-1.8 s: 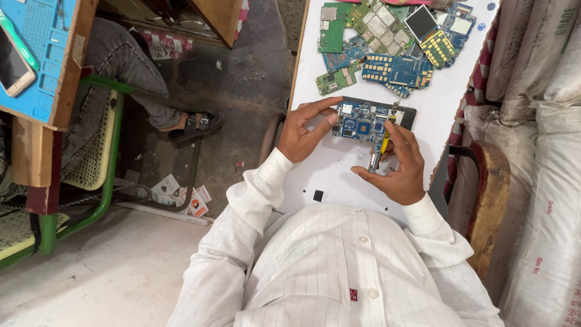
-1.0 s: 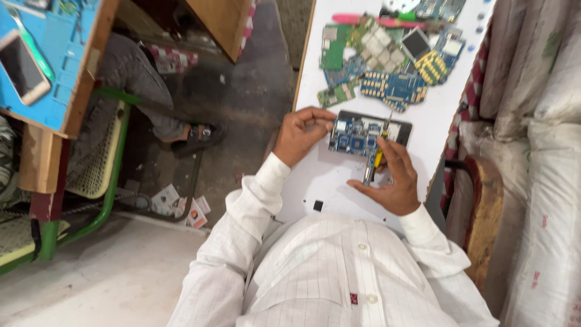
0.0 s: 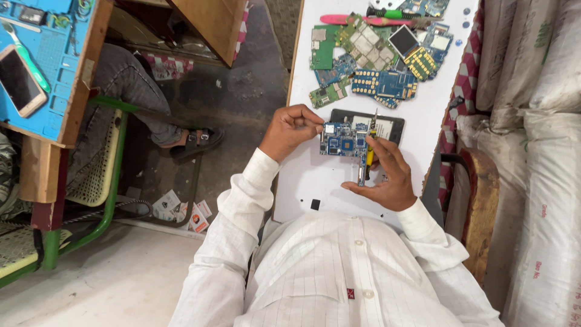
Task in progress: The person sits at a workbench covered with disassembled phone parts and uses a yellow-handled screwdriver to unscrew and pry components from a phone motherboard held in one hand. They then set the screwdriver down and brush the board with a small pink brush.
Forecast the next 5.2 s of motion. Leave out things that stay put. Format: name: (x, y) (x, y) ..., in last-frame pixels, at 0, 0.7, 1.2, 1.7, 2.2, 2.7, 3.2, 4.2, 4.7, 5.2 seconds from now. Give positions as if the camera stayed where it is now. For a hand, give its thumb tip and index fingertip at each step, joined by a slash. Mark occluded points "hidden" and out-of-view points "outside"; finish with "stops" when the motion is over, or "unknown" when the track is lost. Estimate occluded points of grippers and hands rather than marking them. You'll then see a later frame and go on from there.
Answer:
L-shaped blue motherboard: (346, 142) (346, 145) (350, 145) (347, 145) (346, 145) (367, 141) (361, 138) stops
yellow-handled screwdriver: (370, 153) (371, 157) (374, 155) (371, 157) (369, 158) (383, 162) (381, 156) (403, 108) (389, 88) (433, 126)
long blue keypad circuit board: (384, 84) (384, 84) (384, 84) (384, 84) (384, 84) (384, 84) (384, 84) (385, 93) (380, 89) (420, 124)
small green circuit board: (329, 94) (329, 94) (329, 94) (329, 94) (329, 94) (332, 91) (328, 87) (332, 98) (322, 89) (337, 79)
left hand: (320, 129)/(320, 124) (321, 133)/(320, 128) (321, 130)/(324, 126) (323, 133)/(320, 125) (325, 130)/(308, 121) (347, 91)/(341, 74) (337, 85)/(332, 76) (327, 107)/(330, 95) (314, 100)/(318, 87) (333, 91)/(338, 82)
right hand: (345, 187)/(367, 139) (345, 190)/(368, 142) (348, 189)/(372, 140) (346, 189)/(369, 142) (343, 189)/(367, 143) (351, 182)/(386, 144) (345, 184)/(385, 139) (387, 118)/(398, 89) (376, 107)/(382, 66) (415, 140)/(441, 108)

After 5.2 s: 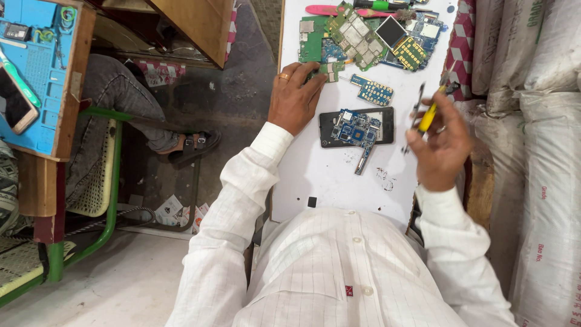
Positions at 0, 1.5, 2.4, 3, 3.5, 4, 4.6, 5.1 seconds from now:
yellow-handled screwdriver: (428, 117) (374, 163) (369, 163) (376, 166) (378, 168) (374, 169) (374, 168) (387, 173)
long blue keypad circuit board: (415, 118) (348, 164) (345, 164) (353, 158) (352, 161) (353, 166) (340, 164) (322, 151)
left hand: (322, 85)/(326, 75) (323, 154)/(353, 163) (326, 157)/(348, 163) (351, 178)/(345, 145) (352, 178)/(346, 148) (358, 186)/(355, 148) (323, 158)/(353, 156) (303, 141)/(336, 135)
right hand: (409, 133)/(435, 98) (369, 143)/(367, 148) (372, 155)/(369, 149) (388, 153)/(375, 146) (376, 158)/(374, 155) (380, 163)/(371, 154) (375, 160)/(369, 153) (392, 171)/(383, 162)

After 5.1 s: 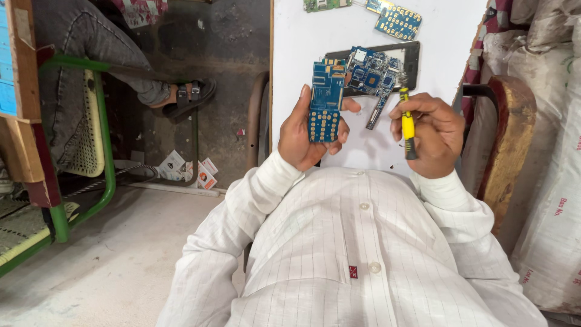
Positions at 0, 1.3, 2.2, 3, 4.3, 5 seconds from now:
yellow-handled screwdriver: (408, 125) (388, 127) (392, 128) (391, 128) (394, 118) (401, 117)
long blue keypad circuit board: (326, 102) (333, 107) (333, 109) (334, 110) (349, 121) (354, 122)
left hand: (302, 88)/(344, 79) (317, 91)/(350, 111) (315, 94)/(349, 96) (317, 95)/(347, 106) (333, 108)/(358, 109) (340, 116)/(363, 122)
right hand: (414, 123)/(403, 112) (374, 118)/(363, 107) (379, 117)/(368, 106) (376, 116)/(366, 108) (374, 110)/(379, 107) (382, 111)/(380, 107)

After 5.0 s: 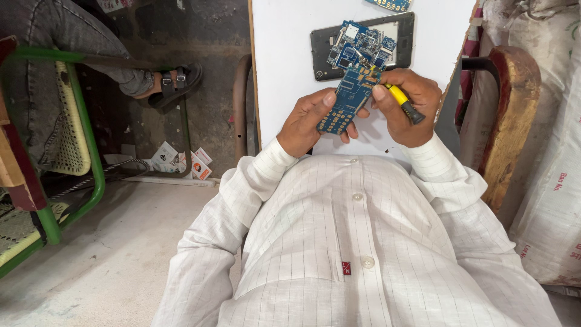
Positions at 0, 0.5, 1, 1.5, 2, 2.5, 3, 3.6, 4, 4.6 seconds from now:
long blue keypad circuit board: (347, 103) (344, 100) (346, 106) (348, 112) (344, 113) (344, 113) (346, 112) (351, 116) stops
left hand: (331, 97)/(357, 101) (349, 119)/(343, 85) (342, 99)/(341, 75) (347, 93)/(350, 88) (343, 89)/(347, 88) (341, 87)/(349, 86) (336, 89)/(343, 85) (342, 96)/(344, 93) (339, 94)/(345, 91) (351, 105)/(348, 90)
right hand: (377, 89)/(375, 84) (377, 92)/(375, 80) (367, 94)/(369, 94) (367, 94)/(368, 94) (364, 94)/(366, 97) (365, 93)/(366, 94) (369, 90)/(368, 94) stops

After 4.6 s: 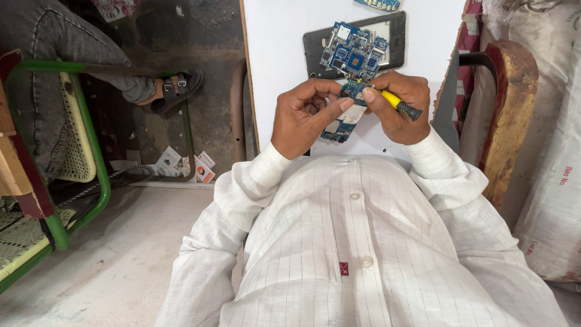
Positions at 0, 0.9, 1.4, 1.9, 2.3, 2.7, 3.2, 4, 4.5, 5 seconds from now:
yellow-handled screwdriver: (391, 98) (392, 99) (392, 98) (396, 96) (391, 94) (383, 99) (396, 92) (401, 98) (403, 96) (398, 98)
long blue keypad circuit board: (348, 112) (349, 112) (349, 111) (350, 110) (349, 106) (337, 67) (327, 47) (315, 37) (315, 37) (320, 39)
left hand: (347, 105)/(344, 89) (345, 103)/(344, 92) (340, 97)/(343, 91) (337, 97)/(346, 90) (342, 96)/(346, 86) (326, 65)/(324, 56) (316, 58)/(311, 45) (309, 48)/(301, 37) (307, 48)/(301, 38) (313, 52)/(305, 38)
right hand: (367, 91)/(367, 93) (369, 91)/(367, 93) (367, 90)/(366, 94) (371, 88)/(369, 91) (370, 89)/(369, 84) (358, 97)/(359, 89) (380, 85)/(371, 75) (382, 87)/(375, 79) (388, 83)/(381, 76) (376, 87)/(379, 76)

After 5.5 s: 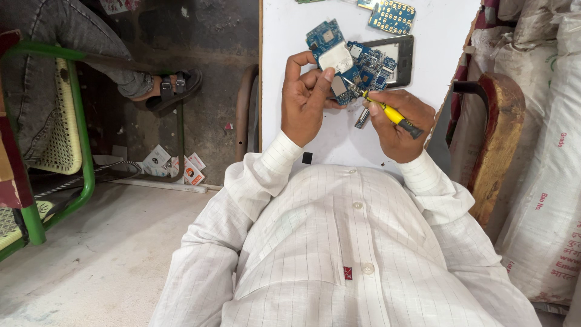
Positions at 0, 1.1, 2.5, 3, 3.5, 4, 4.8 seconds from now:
yellow-handled screwdriver: (392, 114) (394, 117) (399, 118) (404, 115) (405, 115) (407, 118) (404, 120)
long blue keypad circuit board: (335, 61) (333, 61) (330, 60) (327, 58) (326, 57) (323, 56) (321, 54)
left hand: (330, 72)/(321, 57) (325, 73)/(317, 58) (323, 71)/(314, 56) (321, 69)/(312, 55) (320, 70)/(312, 55) (319, 68)/(309, 55) (315, 65)/(306, 51)
right hand: (374, 104)/(374, 95) (376, 106)/(375, 99) (377, 110)/(376, 105) (385, 102)/(384, 98) stops

